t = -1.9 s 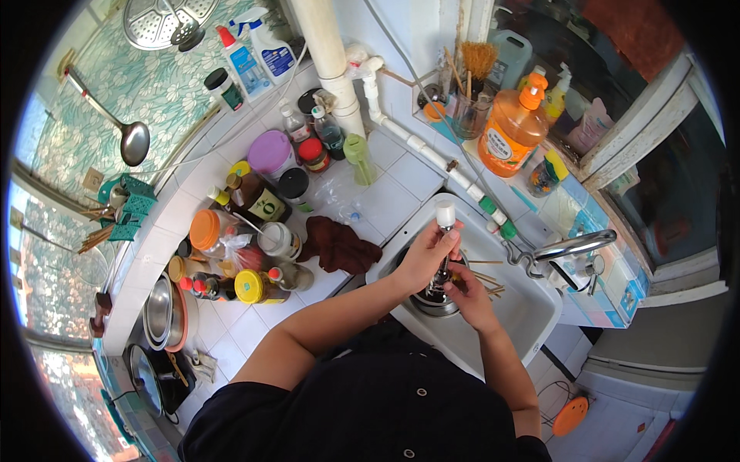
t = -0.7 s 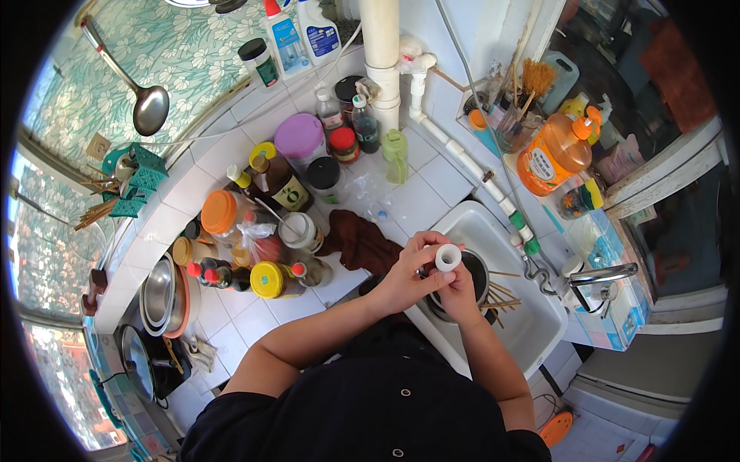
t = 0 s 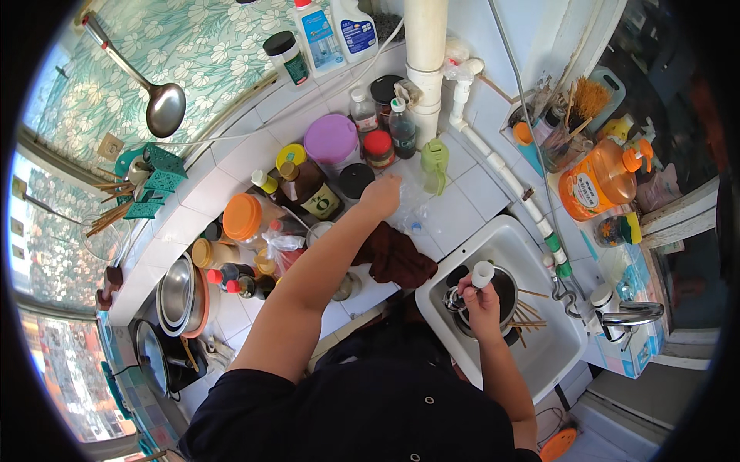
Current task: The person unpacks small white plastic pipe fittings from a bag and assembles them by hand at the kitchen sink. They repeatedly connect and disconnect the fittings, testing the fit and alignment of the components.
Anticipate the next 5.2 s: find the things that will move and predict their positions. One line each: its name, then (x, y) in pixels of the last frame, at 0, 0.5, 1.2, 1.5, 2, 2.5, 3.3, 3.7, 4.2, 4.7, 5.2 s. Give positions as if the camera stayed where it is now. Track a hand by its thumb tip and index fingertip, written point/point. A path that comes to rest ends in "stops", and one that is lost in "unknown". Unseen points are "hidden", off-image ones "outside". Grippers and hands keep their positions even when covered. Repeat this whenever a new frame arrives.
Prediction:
chrome faucet extender with white collar: (469, 289) (470, 292) (475, 292) (479, 296) (487, 306) (491, 321) (536, 354) (539, 352) (542, 351) (542, 359) (548, 374)
small white plastic adapter: hidden hidden hidden hidden (403, 228) (473, 249) (568, 347) (567, 349) (568, 343) (578, 322) (577, 303)
clear plastic bag: (407, 203) (416, 242) (413, 245) (419, 244) (415, 223) (403, 212) stops
left hand: (393, 187)/(399, 184) (405, 234)/(406, 233) (405, 236)/(406, 233) (409, 238)/(411, 235) (405, 230)/(403, 225) (464, 255)/(479, 241) (556, 353)/(578, 342) (554, 356)/(575, 349) (558, 353)/(573, 342) (575, 333)/(586, 314) (576, 313)/(583, 297)
right hand: (466, 287)/(463, 283) (465, 291)/(462, 286) (472, 291)/(467, 286) (476, 295)/(471, 291) (484, 305)/(480, 299) (490, 320)/(481, 310) (536, 355)/(529, 346) (537, 355)/(537, 345) (539, 355)/(540, 342) (542, 359)/(539, 349) (553, 373)/(545, 361)

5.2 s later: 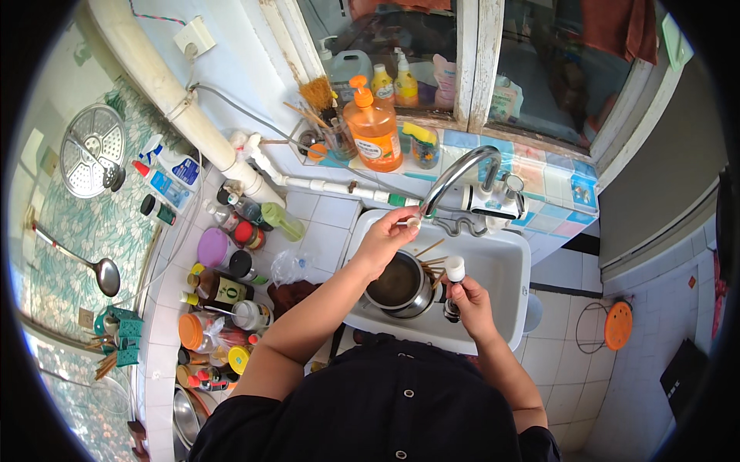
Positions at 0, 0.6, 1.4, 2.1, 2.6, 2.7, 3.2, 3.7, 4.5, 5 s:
chrome faucet extender with white collar: (453, 290) (457, 294) (469, 296) (474, 295) (471, 294) (471, 294) (470, 295) (469, 296) (455, 292) (448, 292)
small white plastic adapter: (413, 222) (422, 213) (426, 212) (429, 212) (433, 214) (435, 215) (426, 220) (423, 220) (455, 272) (444, 270)
left hand: (416, 229)/(419, 214) (425, 220)/(424, 203) (417, 209)/(423, 203) (421, 214)/(428, 201) (421, 206)/(439, 214) (424, 207)/(443, 214) (413, 212)/(428, 211) (410, 215)/(421, 216) (448, 284)/(458, 260) (439, 281)/(446, 263)
right hand: (453, 285)/(442, 283) (456, 291)/(446, 288) (470, 293)/(459, 290) stops

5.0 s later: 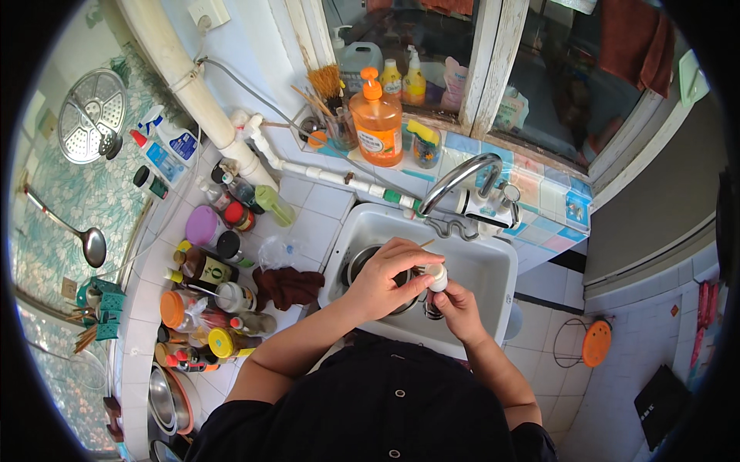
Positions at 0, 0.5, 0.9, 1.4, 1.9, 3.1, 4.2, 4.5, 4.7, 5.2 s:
chrome faucet extender with white collar: (436, 292) (410, 277) (365, 253) (322, 263) (324, 251) (403, 254) (405, 250) stops
small white plastic adapter: (436, 270) (365, 229) hidden hidden hidden hidden (425, 230) (420, 228) (421, 225) (439, 237)
left hand: (431, 281)/(439, 263) (358, 225)/(368, 217) (363, 289)/(355, 266) (325, 273)/(315, 257) (323, 277)/(317, 267) (409, 260)/(410, 246) (414, 254)/(412, 236) stops
right hand: (434, 297)/(425, 287) (421, 264)/(403, 266) (377, 243)/(361, 247) (322, 253)/(315, 253) (326, 242)/(320, 235) (409, 252)/(396, 238) (427, 238)/(428, 223) (421, 238)/(419, 222) (421, 237)/(420, 220) (433, 247)/(441, 229)

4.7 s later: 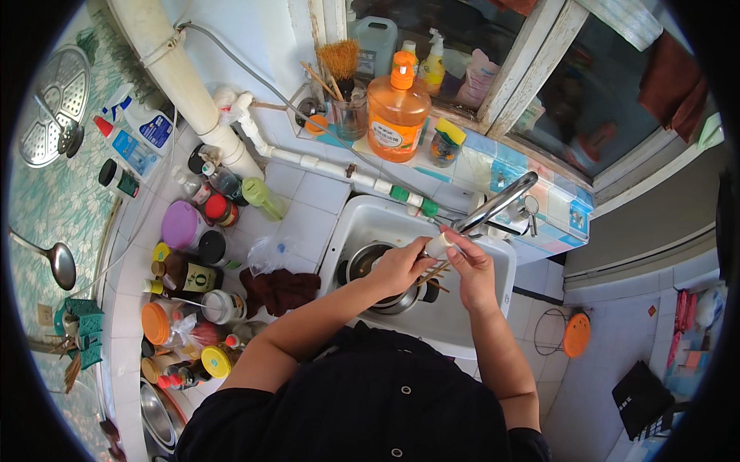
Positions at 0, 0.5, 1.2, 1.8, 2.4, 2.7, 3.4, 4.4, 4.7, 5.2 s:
chrome faucet extender with white collar: (423, 255) (421, 255) (414, 265) (413, 270) (413, 269) (398, 268) (245, 293) (315, 268) (340, 272) (359, 279)
small white plastic adapter: (447, 239) (464, 251) (456, 268) (461, 274) (455, 273) (454, 267) (280, 255) (321, 235) (359, 248) (394, 266)
left hand: (434, 262)/(430, 242) (432, 263)/(431, 241) (433, 277)/(435, 255) (437, 287)/(442, 261) (435, 284)/(441, 258) (420, 277)/(418, 253) (253, 284)/(250, 277) (322, 275)/(315, 262) (352, 281)/(341, 262) (384, 289)/(373, 261)
right hand: (447, 252)/(447, 233) (458, 262)/(467, 242) (453, 277)/(454, 254) (452, 290)/(463, 268) (455, 291)/(459, 276) (449, 281)/(453, 270) (279, 256)/(277, 252) (332, 234)/(314, 221) (367, 255)/(356, 228) (399, 279)/(387, 246)

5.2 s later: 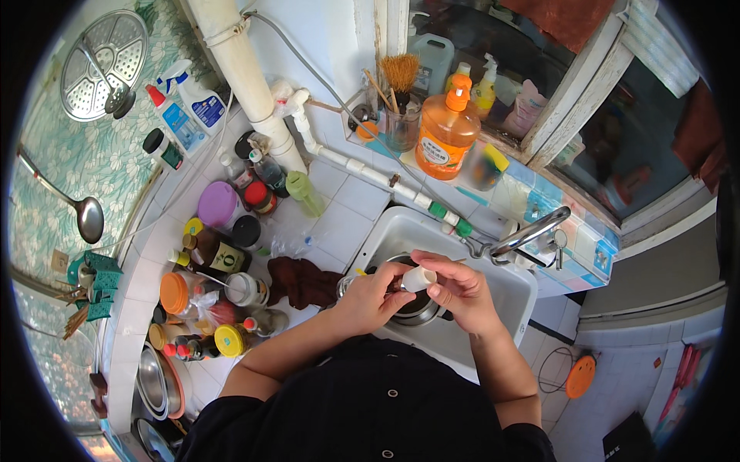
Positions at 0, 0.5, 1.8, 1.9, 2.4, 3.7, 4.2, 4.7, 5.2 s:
chrome faucet extender with white collar: (391, 284) (401, 287) (423, 285) (425, 286) (433, 284) (467, 274) stops
small white plastic adapter: (428, 276) (435, 292) (452, 282) (455, 282) (462, 283) (489, 252) (484, 251) hidden hidden
left hand: (412, 297)/(406, 269) (418, 304)/(418, 274) (436, 298)/(438, 277) (438, 298)/(441, 278) (448, 297)/(452, 278) (475, 263)/(487, 264) (477, 264)/(486, 249) (480, 266)/(490, 252) (488, 268)/(493, 248)
right hand: (430, 290)/(424, 257) (433, 307)/(430, 272) (458, 288)/(453, 272) (461, 287)/(456, 271) (469, 282)/(469, 274) (515, 245)/(507, 219) (455, 273)/(474, 255) (464, 268)/(465, 260) (464, 267)/(457, 256)

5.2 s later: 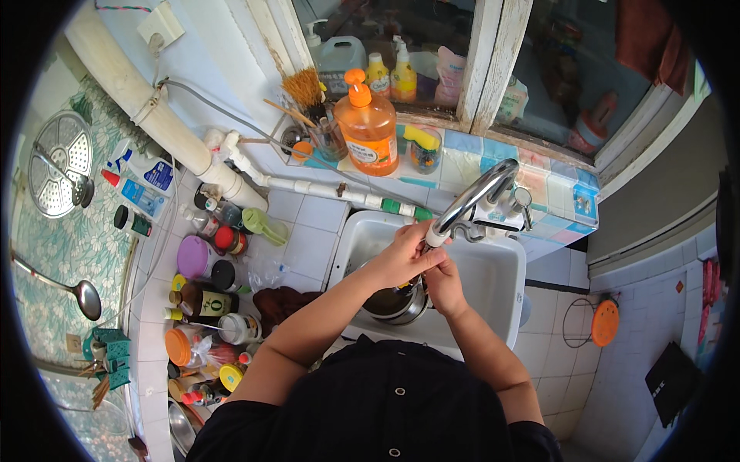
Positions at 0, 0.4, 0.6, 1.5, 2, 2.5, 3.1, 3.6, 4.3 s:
chrome faucet extender with white collar: (423, 259) (428, 259) (429, 262) (421, 260) (418, 264) (420, 253) (426, 247) (425, 244) (420, 265)
left hand: (441, 253)/(443, 230) (440, 243)/(437, 222) (437, 250)/(441, 227) (441, 242)/(439, 222) (429, 251)/(432, 210) (417, 263)/(419, 256) (430, 260)/(425, 255) (427, 253)/(427, 244) (416, 269)/(423, 252)
right hand: (424, 256)/(415, 247) (429, 251)/(426, 236) (430, 250)/(430, 234) (434, 248)/(432, 226) (425, 246)/(427, 231) (428, 246)/(434, 226) (422, 217)/(423, 228) (421, 236)/(428, 221) (408, 265)/(426, 244)

